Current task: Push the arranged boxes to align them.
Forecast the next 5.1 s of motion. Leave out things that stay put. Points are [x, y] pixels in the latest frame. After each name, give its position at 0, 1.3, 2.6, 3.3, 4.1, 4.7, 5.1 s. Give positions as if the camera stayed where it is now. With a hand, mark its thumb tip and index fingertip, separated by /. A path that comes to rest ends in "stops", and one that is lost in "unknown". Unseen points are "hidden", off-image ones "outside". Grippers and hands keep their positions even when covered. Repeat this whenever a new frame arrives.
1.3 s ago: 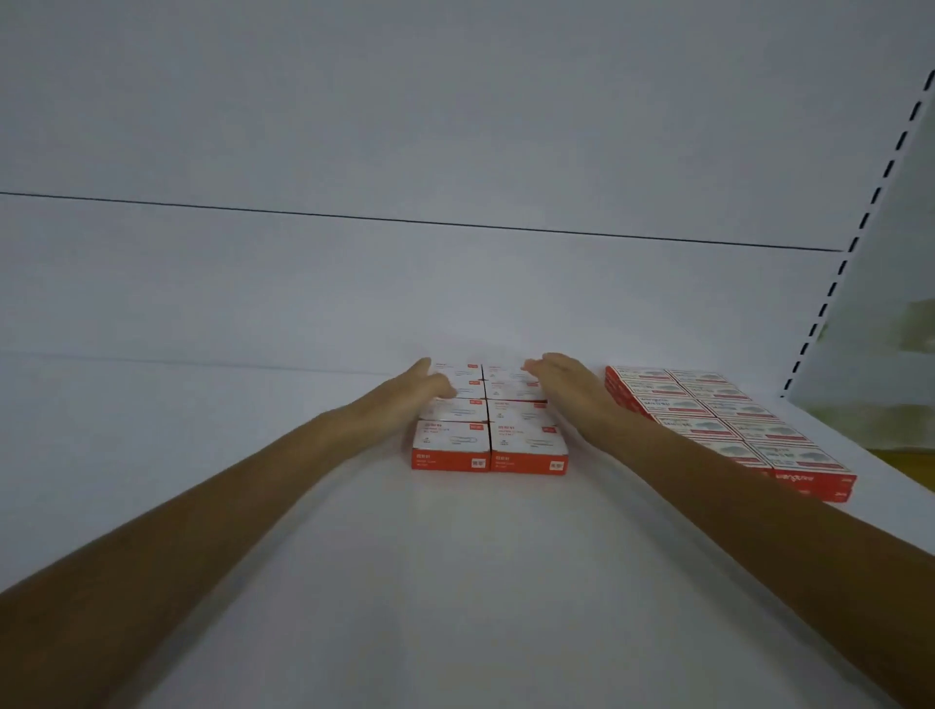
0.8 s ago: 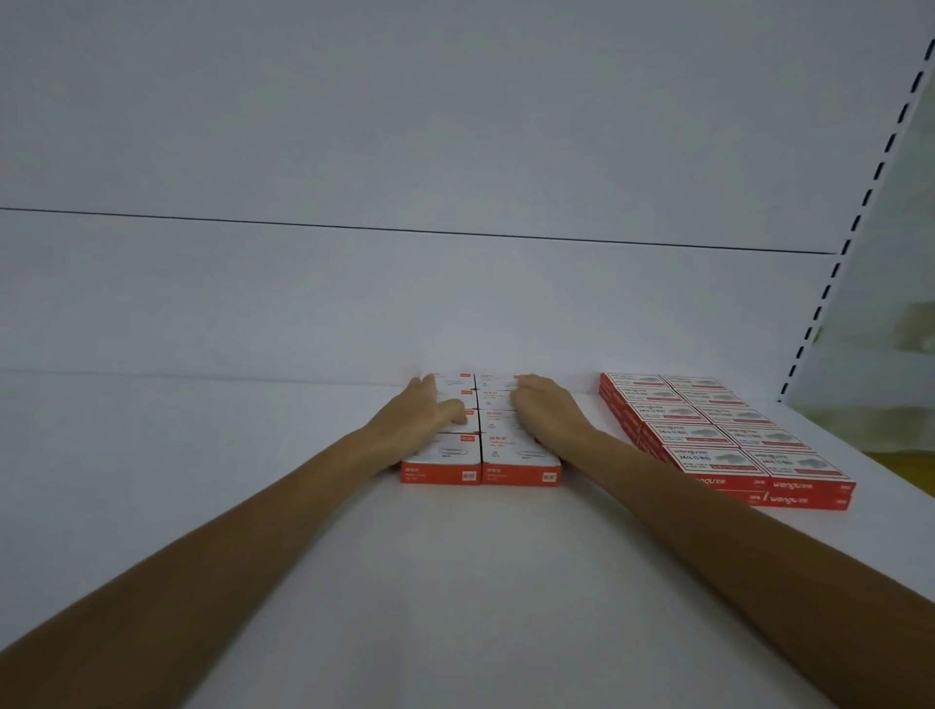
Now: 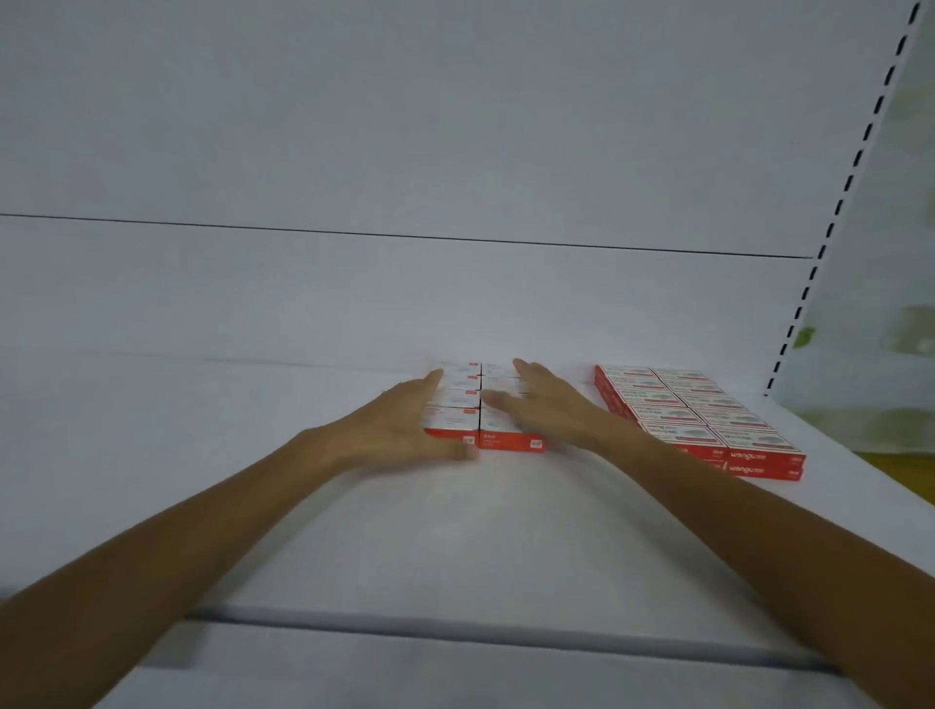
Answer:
left hand: [480, 442]/[461, 369] [690, 458]/[665, 395] [632, 363]/[649, 381] [654, 358]/[657, 379] [643, 359]/[661, 387] [658, 356]/[682, 383] [672, 367]/[692, 384]
right hand: [480, 390]/[509, 366] [690, 425]/[695, 380] [717, 360]/[688, 384] [714, 350]/[677, 377] [733, 360]/[696, 396] [747, 355]/[708, 390] [761, 369]/[720, 405]

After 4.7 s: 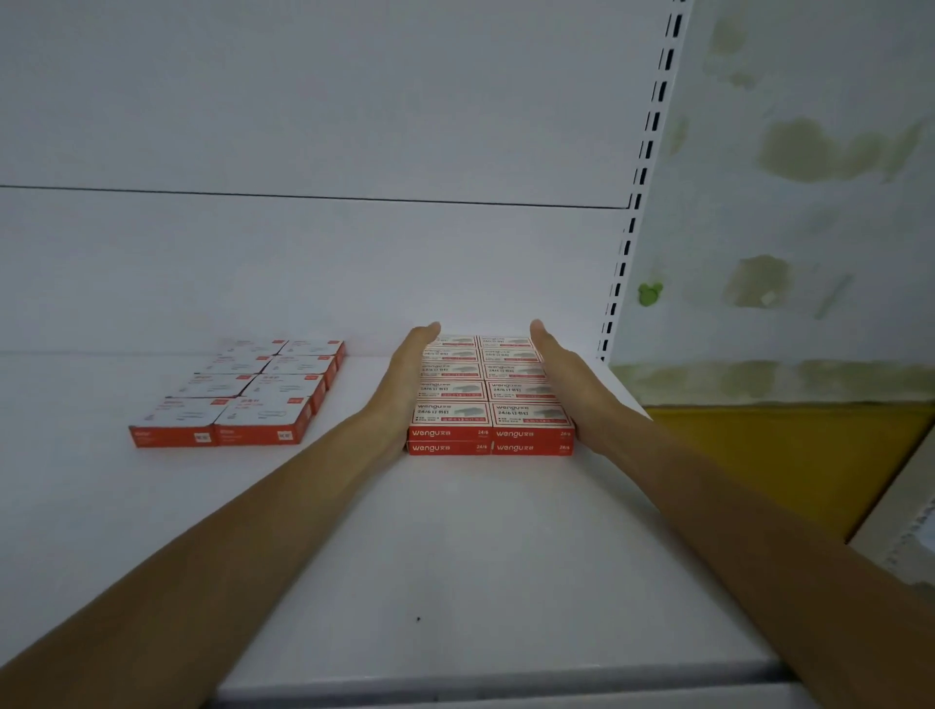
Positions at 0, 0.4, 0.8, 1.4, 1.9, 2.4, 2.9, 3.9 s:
left hand: [439, 326]/[470, 354] [444, 338]/[467, 356] [444, 349]/[469, 361] [454, 387]/[476, 387] [447, 436]/[419, 388] [436, 422]/[417, 384] [414, 291]/[402, 313] [443, 309]/[450, 350]
right hand: [532, 320]/[501, 361] [546, 336]/[516, 376] [556, 332]/[533, 378] [524, 378]/[506, 378] [516, 437]/[544, 400] [521, 418]/[538, 394] [541, 320]/[559, 314] [508, 342]/[526, 333]

